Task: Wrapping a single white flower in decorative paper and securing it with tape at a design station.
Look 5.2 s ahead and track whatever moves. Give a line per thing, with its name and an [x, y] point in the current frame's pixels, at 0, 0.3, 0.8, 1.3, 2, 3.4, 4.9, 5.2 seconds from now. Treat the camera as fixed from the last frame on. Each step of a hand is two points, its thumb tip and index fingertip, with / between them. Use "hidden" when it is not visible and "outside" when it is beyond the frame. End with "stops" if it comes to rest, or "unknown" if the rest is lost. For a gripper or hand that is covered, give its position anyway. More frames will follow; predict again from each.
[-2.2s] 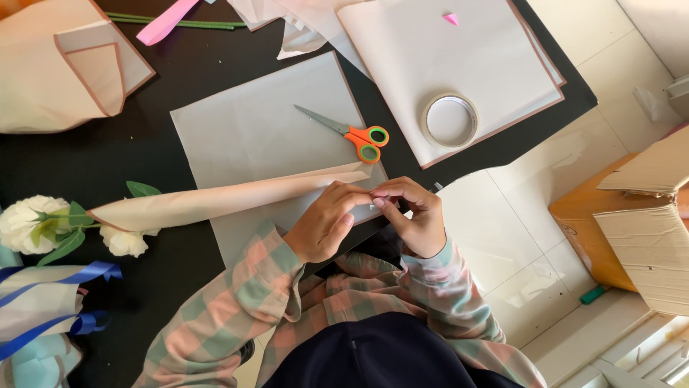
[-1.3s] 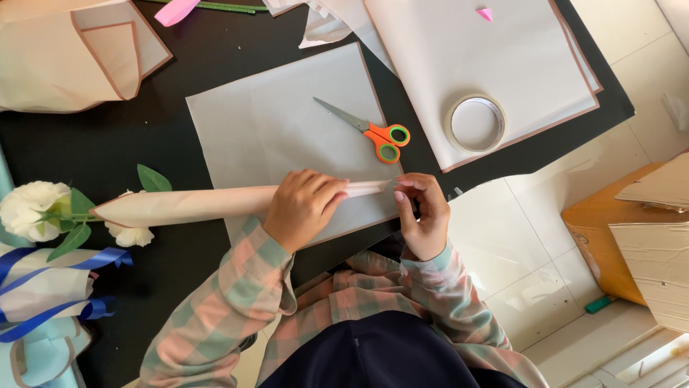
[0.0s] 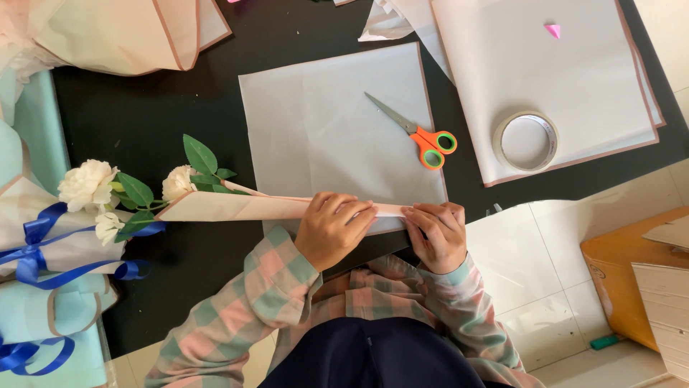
left hand: [372, 210]/[375, 212] [390, 211]/[391, 212] [386, 210]/[388, 214] [383, 208]/[389, 215] [383, 205]/[383, 217] [379, 212]/[388, 215] stops
right hand: [407, 214]/[406, 213] [404, 215]/[404, 213] [421, 220]/[421, 217] [427, 216]/[430, 209] [425, 219]/[427, 217] [420, 204]/[420, 203] [401, 214]/[407, 212] [402, 214]/[407, 207]

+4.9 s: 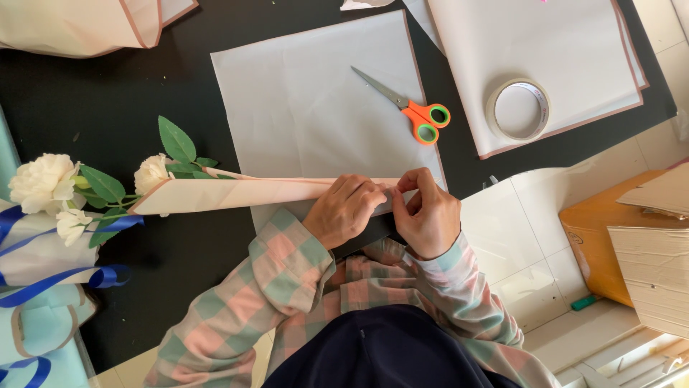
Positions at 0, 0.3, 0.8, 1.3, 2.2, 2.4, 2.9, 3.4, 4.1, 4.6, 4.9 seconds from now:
white flowers wrapped in pale pink paper: [221, 194] [221, 194] [221, 195] [220, 195] [221, 194] [220, 193] [221, 192] [220, 195] [225, 199] [226, 174] [214, 73]
left hand: [373, 193]/[387, 193] [374, 194]/[387, 193] [379, 196]/[386, 199] [377, 196]/[387, 198] [378, 193]/[387, 194] [380, 192]/[388, 194] [375, 190]/[391, 189] [379, 191]/[390, 189] [223, 234]/[208, 219] [210, 172]/[200, 130] [281, 141]/[227, 55]
right hand: [396, 193]/[403, 190] [397, 193]/[403, 185] [396, 191]/[402, 184] [412, 183]/[416, 181] [399, 189]/[398, 194] [398, 187]/[395, 194] [399, 189]/[397, 189] [396, 190]/[398, 190] [417, 198]/[404, 194] [401, 242]/[401, 223] [382, 223]/[382, 205]

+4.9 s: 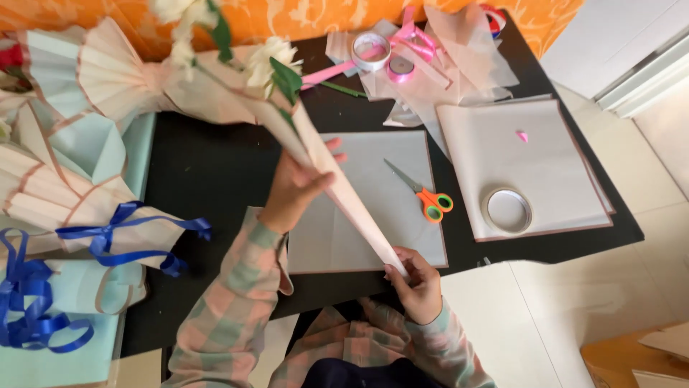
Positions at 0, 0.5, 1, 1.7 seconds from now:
white flowers wrapped in pale pink paper: [303, 138] [346, 109] [368, 98] [366, 98]
left hand: [334, 178]/[314, 129] [361, 170]/[357, 119] [353, 143]/[347, 143] [357, 151]/[351, 147]
right hand: [388, 267]/[390, 252] [364, 213]/[359, 200] [360, 183]/[358, 175] [357, 183]/[356, 171]

